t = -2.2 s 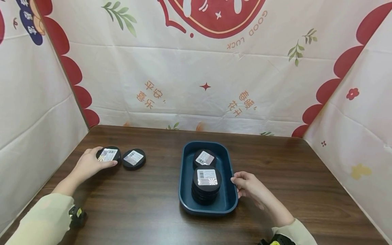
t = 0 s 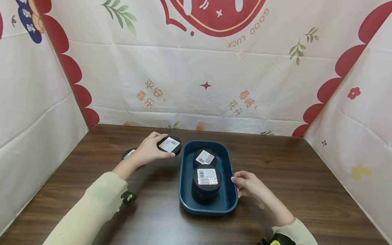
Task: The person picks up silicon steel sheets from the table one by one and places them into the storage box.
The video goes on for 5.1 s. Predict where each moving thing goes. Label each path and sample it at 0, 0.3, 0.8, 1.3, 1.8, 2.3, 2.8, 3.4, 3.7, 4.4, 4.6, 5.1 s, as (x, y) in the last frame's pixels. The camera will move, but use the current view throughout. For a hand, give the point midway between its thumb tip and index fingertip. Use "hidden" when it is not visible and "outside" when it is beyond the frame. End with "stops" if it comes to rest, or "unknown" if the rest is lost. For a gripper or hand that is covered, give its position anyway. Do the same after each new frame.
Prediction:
black round disc with white label: (169, 145) (176, 145) (189, 147) (200, 148) (205, 152) stops
left hand: (177, 143) (184, 144) (196, 146) (207, 148) (211, 152) (211, 154) (211, 154) (211, 153) (211, 152) (210, 148) (207, 148) (198, 147)

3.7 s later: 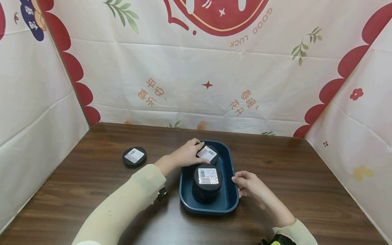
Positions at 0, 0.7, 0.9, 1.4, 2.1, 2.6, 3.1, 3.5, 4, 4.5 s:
left hand: (212, 152) (211, 148) (208, 147) (199, 146) (183, 145) (172, 146) (154, 148) (143, 150) (141, 153) (144, 156)

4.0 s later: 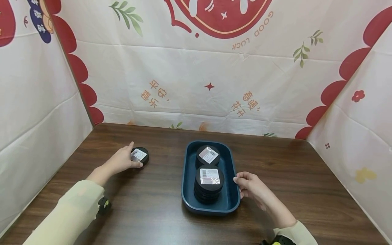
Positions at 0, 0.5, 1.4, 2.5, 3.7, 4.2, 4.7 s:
black round disc with white label: (138, 156) (140, 156) (152, 155) (192, 147) (210, 150) stops
left hand: (143, 153) (146, 156) (159, 155) (199, 146) (216, 150) stops

